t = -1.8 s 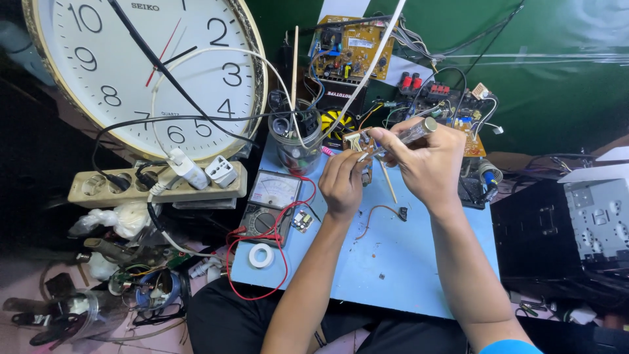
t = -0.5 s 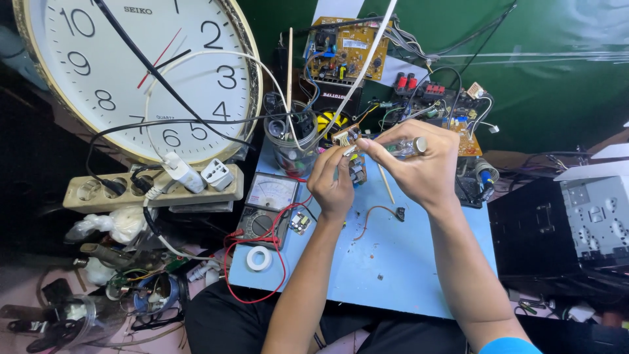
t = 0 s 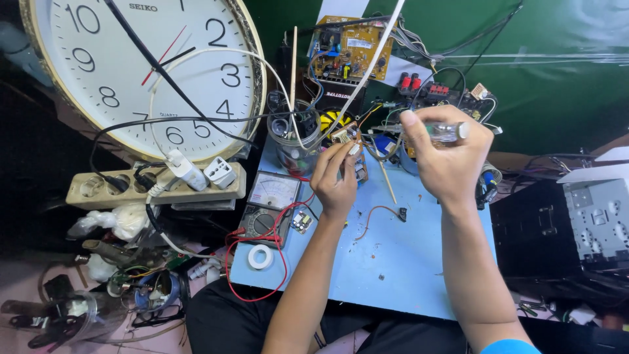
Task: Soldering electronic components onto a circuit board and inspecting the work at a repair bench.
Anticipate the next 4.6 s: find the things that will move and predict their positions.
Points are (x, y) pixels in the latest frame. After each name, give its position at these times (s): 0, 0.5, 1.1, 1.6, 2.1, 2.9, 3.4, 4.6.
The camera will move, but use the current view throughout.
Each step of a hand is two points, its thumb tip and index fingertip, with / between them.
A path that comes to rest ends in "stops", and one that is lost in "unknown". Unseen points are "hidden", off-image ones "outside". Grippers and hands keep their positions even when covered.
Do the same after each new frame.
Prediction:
clear-handled screwdriver with metal cap: (434, 131) (391, 152) (386, 152) (381, 150) (384, 148) (433, 125) (411, 128) (404, 130)
left hand: (354, 149)/(352, 142) (358, 152)/(358, 146) (358, 151)/(356, 145) (364, 155)/(352, 144) (372, 155)/(340, 138) (362, 150)/(337, 132) (360, 151)/(337, 136) (354, 149)/(333, 136)
right hand: (406, 111)/(407, 123) (366, 148)/(365, 135) (363, 150)/(365, 136) (364, 152)/(371, 146) (367, 149)/(373, 147) (416, 97)/(408, 122) (389, 107)/(391, 125) (385, 110)/(392, 124)

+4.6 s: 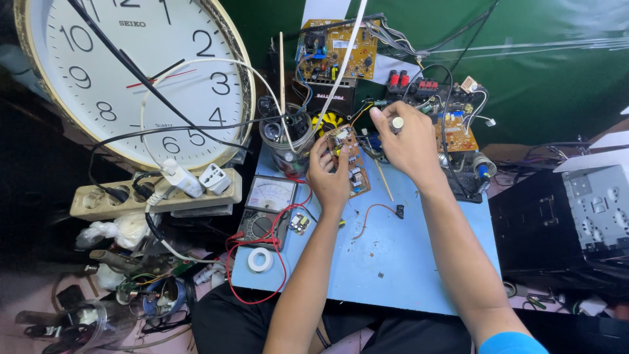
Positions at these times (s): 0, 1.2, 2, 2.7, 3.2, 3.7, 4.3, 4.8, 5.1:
clear-handled screwdriver with metal cap: (394, 126) (413, 114) (409, 111) (417, 109) (396, 124) (388, 125) (387, 123) (374, 132) (373, 131)
right hand: (374, 107)/(382, 121) (395, 105)/(407, 102) (391, 105)/(405, 101) (408, 88)/(403, 100) (374, 117)/(376, 124) (362, 121)/(366, 131) (364, 118)/(368, 131) (351, 125)/(360, 136) (349, 125)/(356, 138)

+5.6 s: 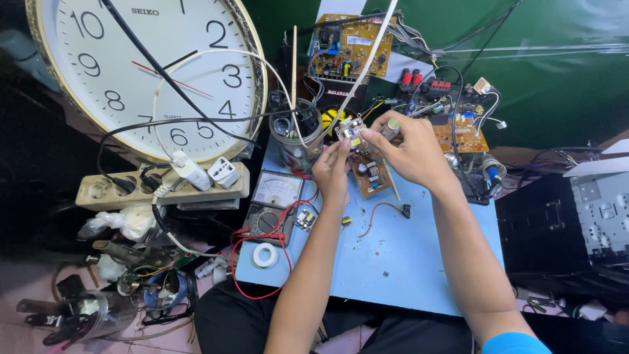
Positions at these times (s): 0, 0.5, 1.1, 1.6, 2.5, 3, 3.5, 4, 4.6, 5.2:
clear-handled screwdriver with metal cap: (387, 132) (382, 137) (383, 133) (381, 139) stops
left hand: (350, 139)/(344, 141) (352, 140)/(345, 142) (359, 141)/(347, 140) (352, 140)/(344, 139) (355, 142)/(342, 137) (357, 142)/(342, 138) stops
right hand: (365, 129)/(370, 135) (366, 141)/(366, 136) (367, 137)/(371, 130) (369, 142)/(367, 131) (367, 148)/(367, 140) (368, 148)/(370, 139) (369, 150)/(370, 143) (368, 152)/(369, 142) (369, 149)/(368, 142) (373, 145)/(371, 126)

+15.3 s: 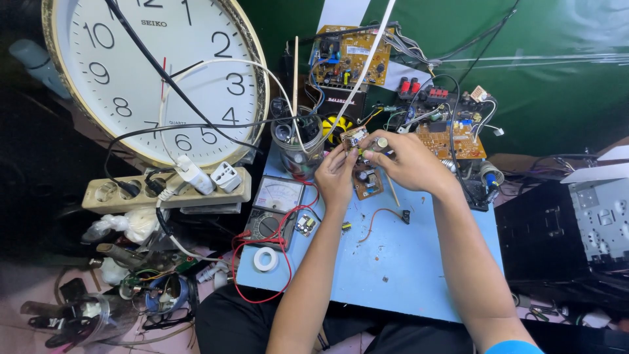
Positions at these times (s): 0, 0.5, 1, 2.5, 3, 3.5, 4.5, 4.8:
clear-handled screwdriver with metal cap: (376, 146) (376, 146) (376, 147) (376, 146) (375, 147) (376, 149) (386, 150) (388, 151)
right hand: (366, 152)/(362, 145) (365, 153)/(361, 145) (364, 152)/(359, 145) (367, 155)/(364, 148) (366, 155)/(363, 147) (368, 157)/(363, 150) (380, 158)/(371, 150) (381, 157)/(373, 148)

